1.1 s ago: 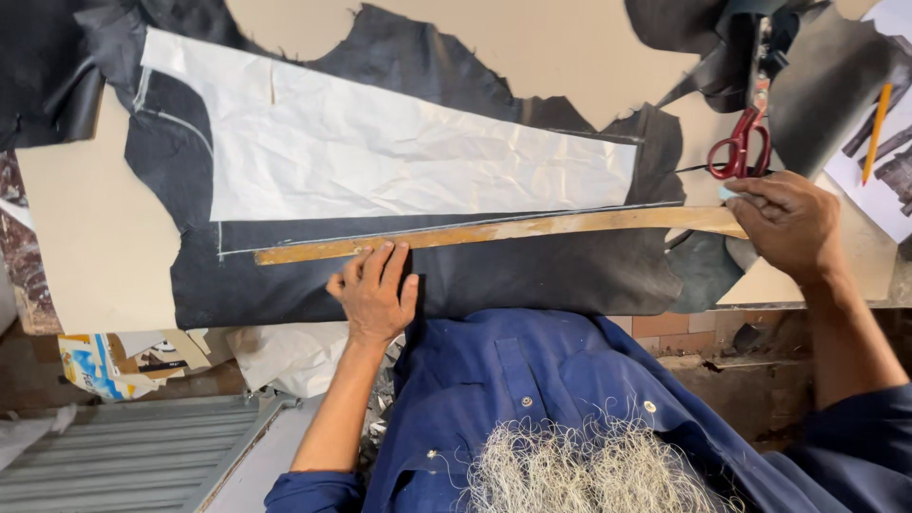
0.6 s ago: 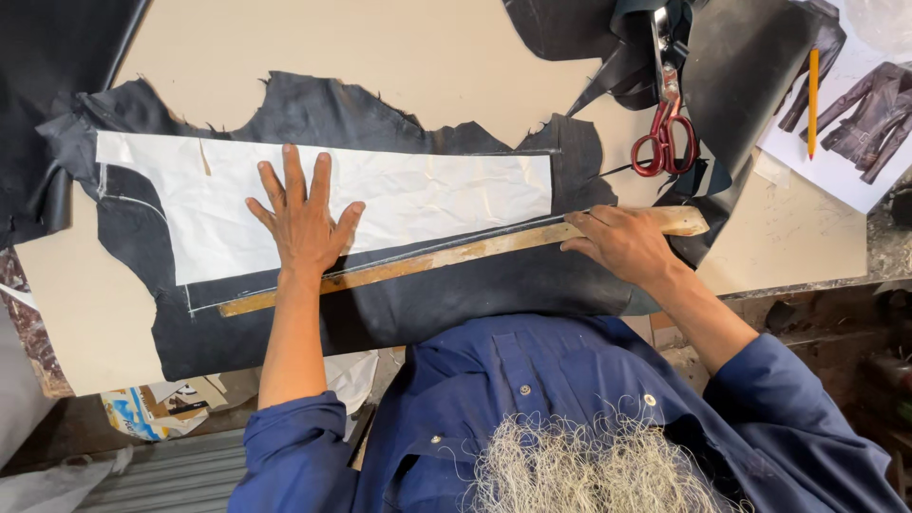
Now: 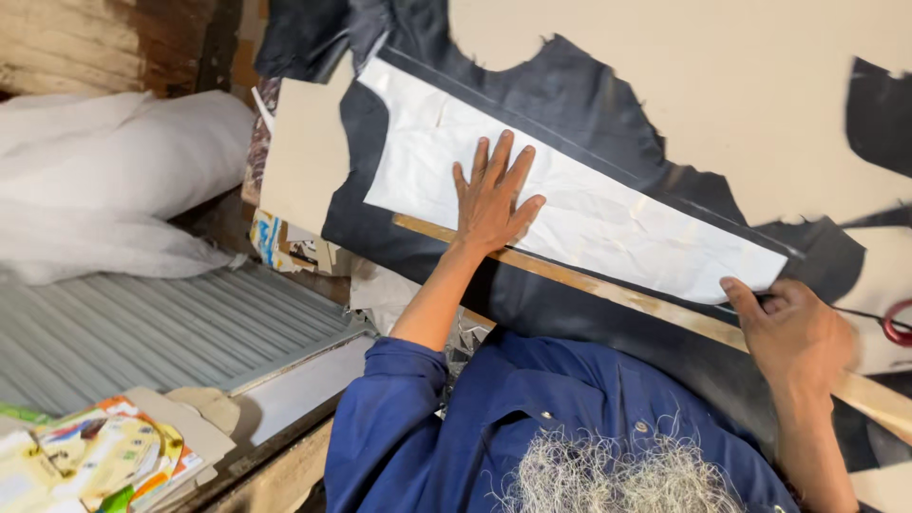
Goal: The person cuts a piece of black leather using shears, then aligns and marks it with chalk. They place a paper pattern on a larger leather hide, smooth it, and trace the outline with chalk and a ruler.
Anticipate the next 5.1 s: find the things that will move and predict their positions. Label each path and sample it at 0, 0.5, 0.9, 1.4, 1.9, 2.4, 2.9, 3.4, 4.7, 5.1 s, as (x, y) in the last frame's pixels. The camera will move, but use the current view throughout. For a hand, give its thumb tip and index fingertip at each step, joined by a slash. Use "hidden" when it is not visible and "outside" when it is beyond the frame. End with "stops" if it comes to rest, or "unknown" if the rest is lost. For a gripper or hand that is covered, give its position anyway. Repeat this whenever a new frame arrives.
white paper pattern: (549, 207) (539, 195) (536, 195) (531, 192) (518, 189) (521, 191) (544, 204) (536, 204) (538, 194) (534, 191)
left hand: (542, 198)/(526, 147) (523, 176)/(476, 128) (526, 175)/(479, 127) (522, 183)/(476, 134) (521, 183)/(471, 137) (587, 212)/(580, 172) (725, 303)/(763, 292) (731, 310)/(762, 292) (726, 309)/(783, 276) (722, 308)/(783, 276)
right hand: (731, 290)/(763, 311) (764, 296)/(801, 287) (757, 302)/(805, 291) (757, 306)/(808, 297) (756, 306)/(812, 305) (746, 307)/(803, 309) (793, 388)/(811, 397) (768, 398)/(794, 387) (794, 283)/(808, 274) (762, 328)/(769, 324)

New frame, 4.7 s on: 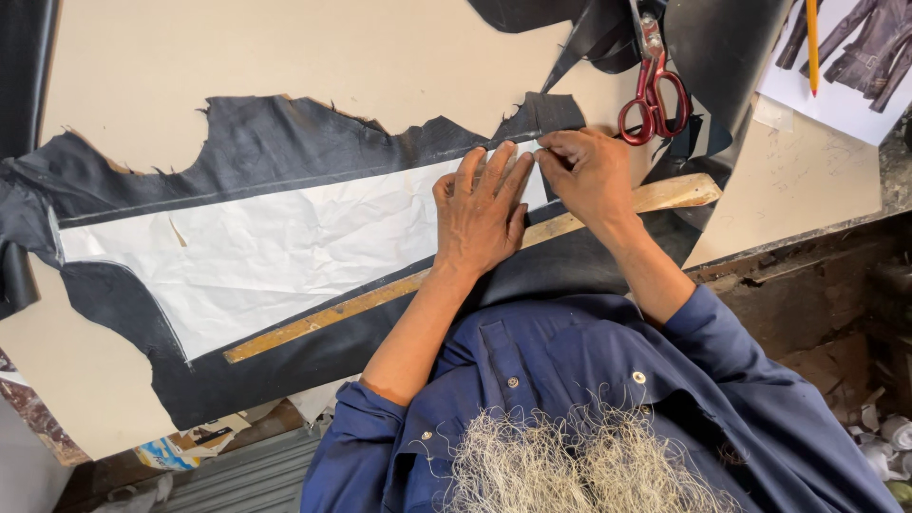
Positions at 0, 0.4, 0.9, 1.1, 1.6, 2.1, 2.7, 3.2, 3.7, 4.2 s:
white paper pattern: (299, 242) (295, 242) (305, 241) (303, 239) (301, 244) (296, 249) (294, 247) (327, 238) (504, 47) (692, 16)
pale blue tailor's chalk: hidden hidden hidden hidden (568, 194) (522, 221) (574, 219) hidden hidden hidden
left hand: (520, 207)/(528, 156) (517, 208)/(528, 155) (490, 253)/(477, 182) (490, 233)/(471, 188) (475, 214)/(479, 181) (479, 219)/(480, 178) (480, 221)/(481, 181) (502, 249)/(520, 206) (446, 289)/(442, 270) (536, 203)/(511, 157)
right hand: (540, 153)/(543, 139) (550, 202)/(552, 194) (549, 189)/(543, 188) (516, 169)/(489, 179) (567, 206)/(560, 193) (521, 225)/(517, 219) (576, 221)/(572, 214) (562, 187)/(546, 208) (747, 91)/(748, 67) (789, 84)/(802, 70)

